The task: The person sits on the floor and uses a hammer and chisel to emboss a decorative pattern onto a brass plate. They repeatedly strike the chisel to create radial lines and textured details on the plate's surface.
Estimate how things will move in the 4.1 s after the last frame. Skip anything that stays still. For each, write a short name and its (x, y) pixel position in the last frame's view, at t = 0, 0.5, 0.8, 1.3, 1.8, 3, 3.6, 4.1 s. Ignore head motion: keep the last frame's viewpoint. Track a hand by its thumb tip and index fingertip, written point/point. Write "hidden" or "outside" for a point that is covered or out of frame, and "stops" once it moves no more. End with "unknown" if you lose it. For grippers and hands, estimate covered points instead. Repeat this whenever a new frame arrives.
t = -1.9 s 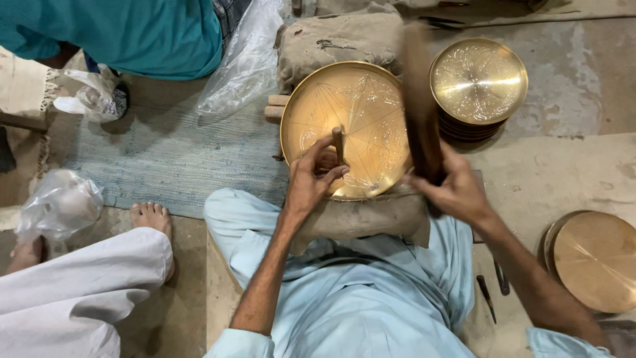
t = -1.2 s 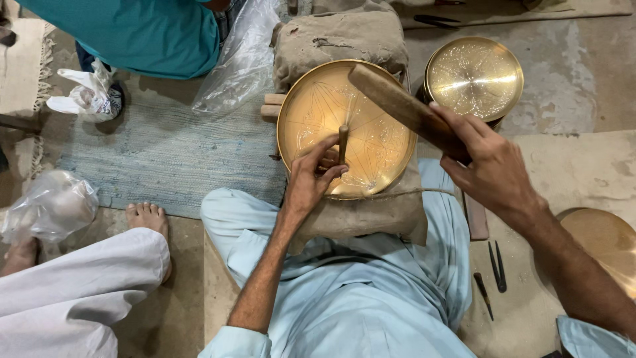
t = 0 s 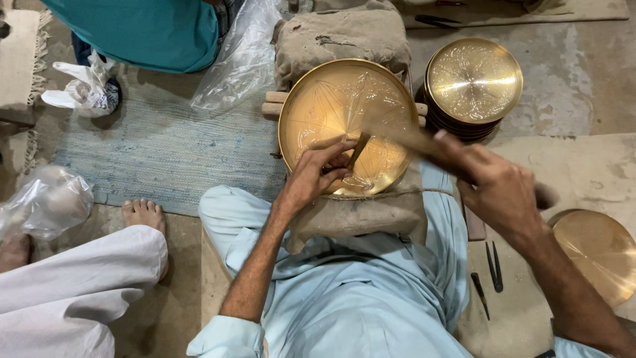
wooden striking stick: (452, 157) (446, 186) (450, 177) (443, 134) (394, 88) (432, 98) (437, 132) (446, 185)
small metal chisel: (358, 151) (365, 166) (356, 152) (352, 145) (318, 147) (321, 147) (354, 147) (358, 156)
left hand: (349, 173)/(355, 141) (347, 185)/(371, 154) (346, 172)/(357, 141) (345, 167)/(348, 134) (334, 165)/(315, 144) (338, 164)/(316, 143) (346, 172)/(353, 140) (346, 172)/(364, 148)
right hand: (458, 174)/(444, 133) (455, 201)/(452, 163) (462, 200)/(458, 157) (457, 164)/(436, 120) (417, 109)/(383, 74) (415, 101)/(376, 88) (455, 170)/(450, 118) (446, 210)/(456, 176)

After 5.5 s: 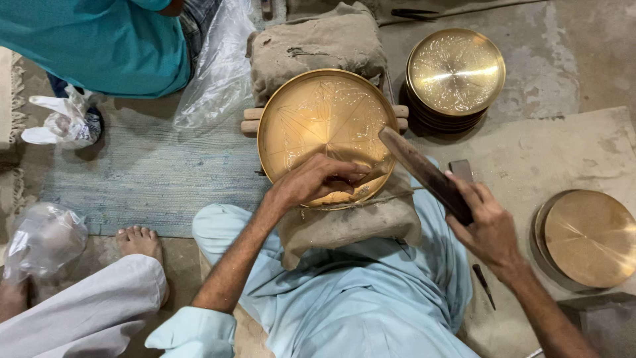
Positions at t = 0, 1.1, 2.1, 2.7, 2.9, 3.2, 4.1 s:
wooden striking stick: (439, 187) (443, 177) (442, 190) (451, 193) (442, 207) (443, 221) (433, 231)
small metal chisel: (366, 177) (354, 169) (361, 172) (361, 173) (364, 178) (368, 198) (354, 184)
left hand: (343, 187)/(370, 167) (342, 190)/(353, 160) (337, 189)/(357, 162) (346, 189)/(359, 165) (341, 192)/(362, 171) (348, 193)/(372, 187) (340, 198)/(362, 178)
right hand: (447, 212)/(454, 173) (450, 200)/(452, 156) (444, 212)/(455, 169) (446, 223)/(460, 185) (449, 226)/(455, 190) (439, 239)/(456, 208) (438, 253)/(445, 226)

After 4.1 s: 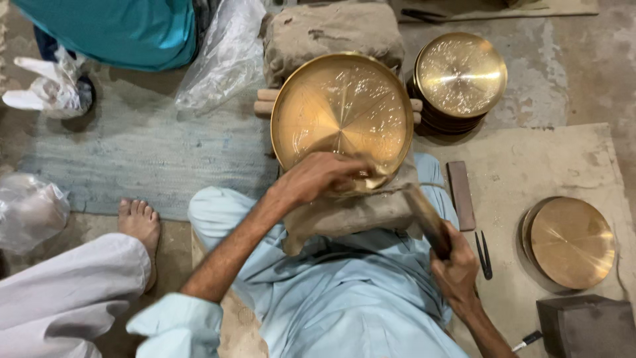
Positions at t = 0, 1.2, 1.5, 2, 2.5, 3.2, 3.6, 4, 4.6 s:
wooden striking stick: (433, 229) (446, 203) (438, 205) (436, 211) (437, 210) (424, 209) (425, 159) (426, 114) (406, 101)
small metal chisel: (366, 174) (365, 168) (369, 172) (367, 172) (367, 175) (332, 145) (328, 147) (318, 148) (310, 148)
left hand: (350, 187)/(374, 169) (348, 185)/(365, 161) (345, 186)/(368, 162) (344, 188)/(368, 164) (340, 186)/(365, 165) (332, 174)/(330, 138) (330, 171)/(323, 139) (328, 171)/(312, 138) (328, 166)/(305, 145)
right hand: (437, 250)/(446, 224) (446, 221)/(455, 181) (445, 230)/(450, 186) (438, 234)/(446, 192) (433, 235)/(449, 193) (425, 244)/(431, 200) (430, 185)/(428, 142) (423, 125)/(397, 89) (414, 111)/(376, 80)

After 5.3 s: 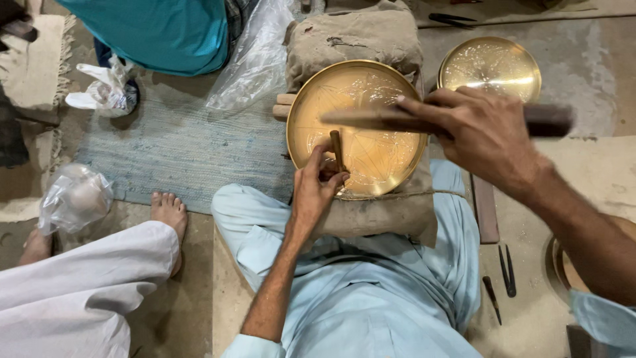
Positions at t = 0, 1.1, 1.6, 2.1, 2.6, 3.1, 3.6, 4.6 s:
wooden striking stick: (447, 119) (523, 138) (421, 106) (451, 126) (458, 112) (441, 104) (445, 107) (456, 109)
left hand: (347, 174)/(333, 143) (354, 171)/(340, 134) (354, 173)/(344, 139) (354, 173)/(347, 141) (349, 169)/(335, 140) (350, 169)/(323, 151) (354, 171)/(334, 143) (356, 169)/(335, 142)
right hand: (443, 131)/(408, 100) (462, 185)/(483, 140) (438, 165)/(441, 123) (454, 143)/(433, 108) (440, 135)/(415, 91) (425, 107)/(382, 86) (433, 121)/(397, 88) (446, 127)/(423, 89)

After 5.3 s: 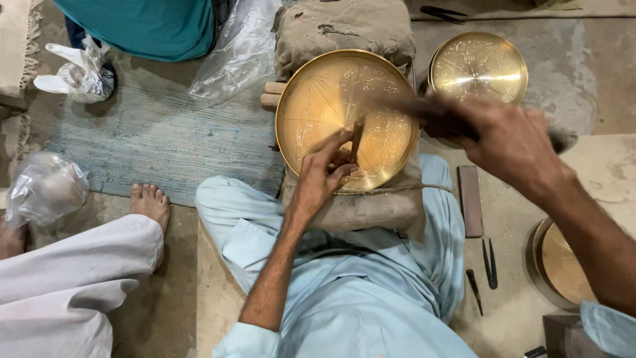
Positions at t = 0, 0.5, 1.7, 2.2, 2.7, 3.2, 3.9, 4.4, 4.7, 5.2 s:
wooden striking stick: (455, 119) (457, 133) (446, 136) (448, 134) (456, 158) (451, 134) (451, 127) (432, 86) (419, 92) (440, 95)
small metal chisel: (356, 142) (362, 143) (355, 144) (359, 146) (363, 146) (360, 149) (344, 139) (321, 147) stops
left hand: (354, 166)/(352, 131) (357, 167)/(361, 132) (352, 168)/(353, 133) (351, 167)/(358, 134) (353, 169)/(361, 134) (350, 170)/(359, 137) (346, 166)/(340, 130) (337, 164)/(312, 143) (336, 164)/(314, 145) (338, 163)/(312, 139)
right hand: (458, 128)/(435, 98) (469, 140)/(448, 107) (462, 170)/(458, 121) (456, 174)/(450, 125) (455, 177)/(447, 130) (463, 171)/(464, 118) (454, 140)/(437, 99) (417, 96)/(370, 81) (417, 107)/(377, 75) (427, 109)/(390, 84)

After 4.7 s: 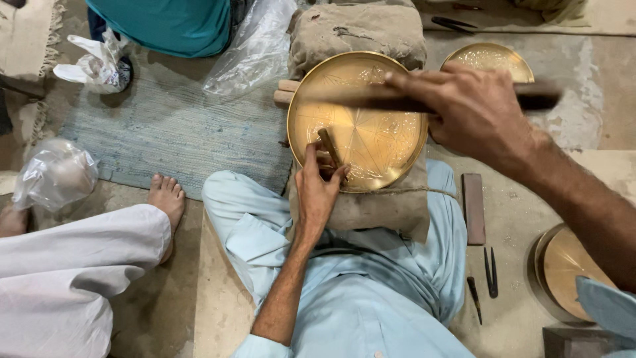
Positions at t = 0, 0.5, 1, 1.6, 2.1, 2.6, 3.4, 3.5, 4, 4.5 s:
wooden striking stick: (432, 98) (452, 102) (462, 102) (468, 145) (482, 193) (462, 188) (456, 186) (467, 179) (472, 191) (453, 216)
small metal chisel: (330, 148) (331, 147) (342, 146) (377, 153) (387, 171) (376, 150) (381, 161) (381, 161) (381, 168) (380, 171)
left hand: (346, 165)/(325, 146) (348, 164)/(325, 140) (352, 168)/(336, 140) (361, 173)/(377, 142) (356, 184)/(391, 160) (365, 173)/(377, 141) (360, 178)/(381, 150) (354, 177)/(382, 149) (346, 182)/(381, 155) (348, 185)/(380, 163)
right hand: (429, 113)/(392, 80) (438, 116)/(404, 90) (442, 120)/(409, 87) (467, 174)/(475, 128) (461, 220)/(473, 182) (461, 217)/(472, 172) (454, 214)/(468, 170) (452, 221)/(466, 175) (452, 230)/(466, 186) (447, 236)/(456, 194)

